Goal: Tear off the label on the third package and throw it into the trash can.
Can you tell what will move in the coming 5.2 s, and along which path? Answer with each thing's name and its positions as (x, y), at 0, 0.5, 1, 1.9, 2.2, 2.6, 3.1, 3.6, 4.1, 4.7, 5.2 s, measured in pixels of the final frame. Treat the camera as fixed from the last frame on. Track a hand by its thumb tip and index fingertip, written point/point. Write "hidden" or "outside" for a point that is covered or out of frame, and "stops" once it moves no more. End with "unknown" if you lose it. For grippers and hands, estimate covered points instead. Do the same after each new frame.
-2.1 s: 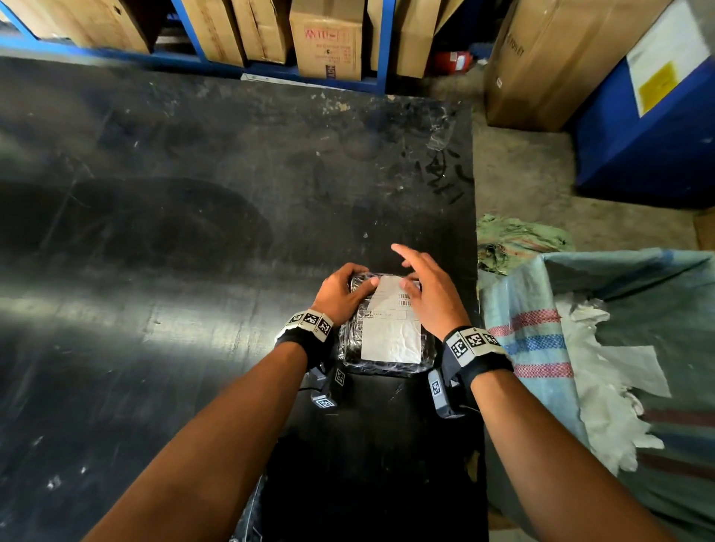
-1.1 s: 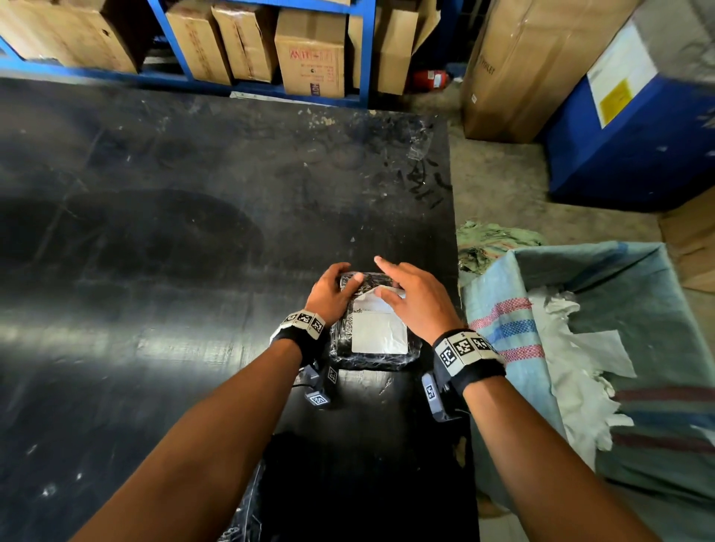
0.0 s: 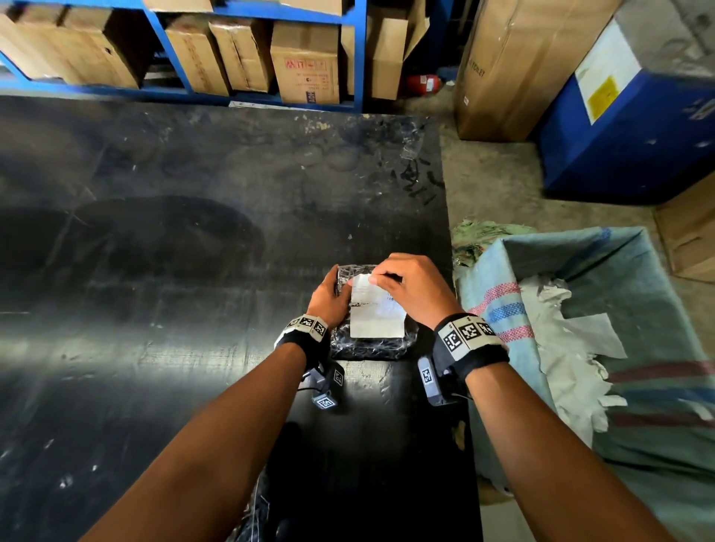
white paper shipping label: (377, 307) (380, 310) (417, 255) hidden hidden hidden hidden hidden hidden hidden hidden
left hand: (352, 283)/(337, 265) (363, 294)/(338, 268) (369, 288)/(340, 267) unknown
right hand: (373, 278)/(374, 280) (382, 281)/(383, 281) (426, 232)/(424, 232) unknown

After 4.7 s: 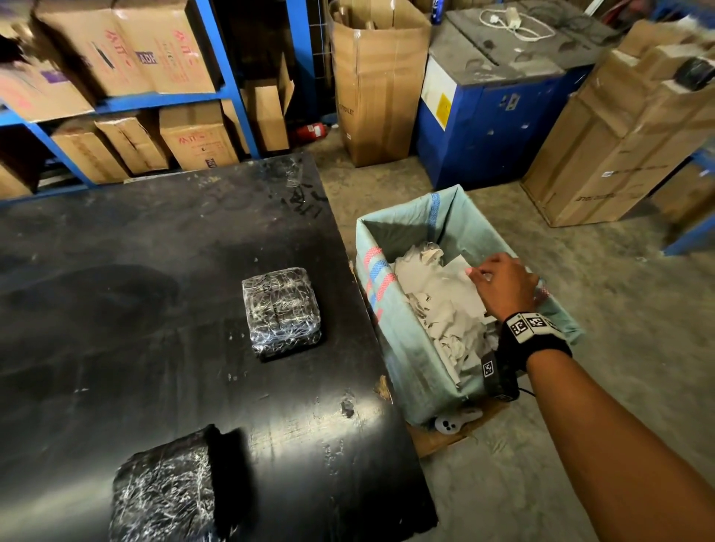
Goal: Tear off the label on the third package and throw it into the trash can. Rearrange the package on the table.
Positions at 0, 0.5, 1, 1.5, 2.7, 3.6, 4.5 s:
small black plastic-wrapped package: (281, 310) (281, 310) (281, 310) (281, 310) hidden hidden (293, 467)

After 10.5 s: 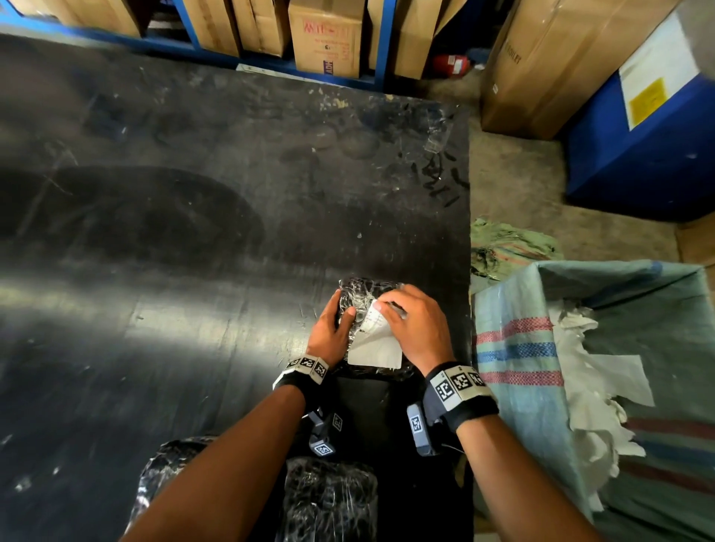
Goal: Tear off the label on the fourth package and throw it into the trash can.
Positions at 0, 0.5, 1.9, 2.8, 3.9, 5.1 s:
white paper shipping label: (375, 336) (373, 339) (387, 334) (385, 322) (391, 324) (400, 339)
left hand: (356, 306)/(342, 288) (355, 306)/(342, 288) (361, 310)/(343, 291) (366, 314)/(341, 294) stops
right hand: (378, 303)/(378, 302) (377, 303)/(373, 301) (393, 297)/(389, 295) (348, 374)/(363, 363) (409, 346)/(408, 351) (419, 302)/(416, 307)

